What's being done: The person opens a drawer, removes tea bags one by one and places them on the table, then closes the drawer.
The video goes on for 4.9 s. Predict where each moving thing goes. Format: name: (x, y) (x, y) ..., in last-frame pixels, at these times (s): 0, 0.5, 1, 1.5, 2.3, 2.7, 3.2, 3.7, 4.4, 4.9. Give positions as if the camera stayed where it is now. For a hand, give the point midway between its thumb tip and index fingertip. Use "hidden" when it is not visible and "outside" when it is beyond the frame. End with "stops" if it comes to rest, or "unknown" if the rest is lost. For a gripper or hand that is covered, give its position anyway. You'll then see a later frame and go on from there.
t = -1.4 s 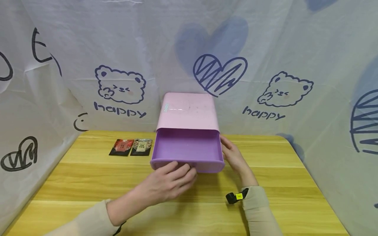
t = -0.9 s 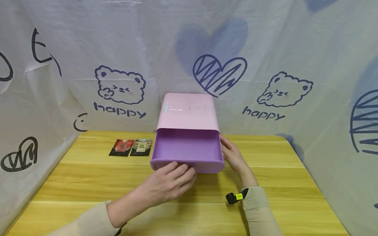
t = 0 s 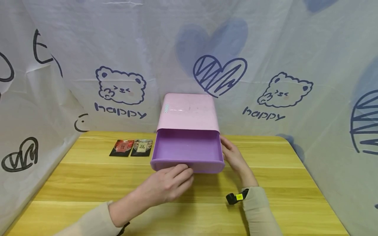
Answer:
purple plastic drawer: (188, 153) (188, 150) (188, 147) (188, 143) (188, 139) (188, 137) stops
left hand: (189, 174) (188, 167) (189, 160) (188, 153) (189, 147) (190, 145) stops

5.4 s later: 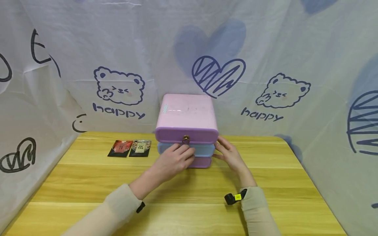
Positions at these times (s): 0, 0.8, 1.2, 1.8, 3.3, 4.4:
light blue plastic drawer: (188, 150) (187, 150) (187, 150) (187, 150) (186, 154) (187, 161)
left hand: (190, 155) (187, 157) (187, 157) (188, 155) (185, 161) (186, 176)

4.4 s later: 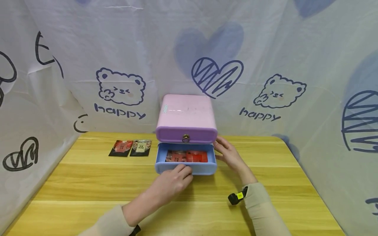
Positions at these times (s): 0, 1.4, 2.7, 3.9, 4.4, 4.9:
pinkish-red and black tea bag: (176, 157) (176, 157) (176, 157) (180, 166) (178, 165) (176, 163)
left hand: (186, 174) (186, 188) (181, 155) (175, 166) (175, 163) (174, 158)

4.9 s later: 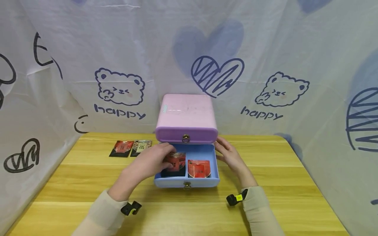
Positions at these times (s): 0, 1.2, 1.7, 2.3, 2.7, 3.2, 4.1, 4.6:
pinkish-red and black tea bag: (174, 165) (155, 152) (138, 152) (120, 161) (113, 166) stops
left hand: (174, 158) (153, 150) (136, 150) (122, 156) (117, 162) (116, 160) stops

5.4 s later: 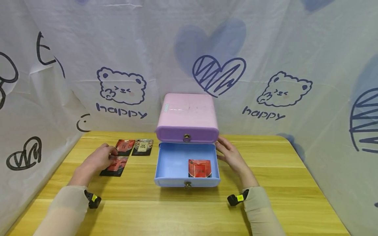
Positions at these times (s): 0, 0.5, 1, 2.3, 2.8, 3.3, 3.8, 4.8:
bright red and black tea bag: (200, 168) (200, 168) (200, 168) (200, 168) (200, 169) (200, 168) (201, 168) (189, 160)
left hand: (119, 156) (127, 143) (141, 139) (194, 160) (197, 162) (196, 165) (197, 163) (184, 154)

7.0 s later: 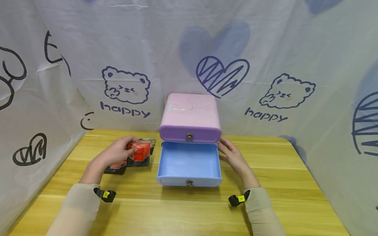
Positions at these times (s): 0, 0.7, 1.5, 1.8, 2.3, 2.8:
bright red and black tea bag: (139, 154) (139, 162) stops
left hand: (140, 146) (142, 153) stops

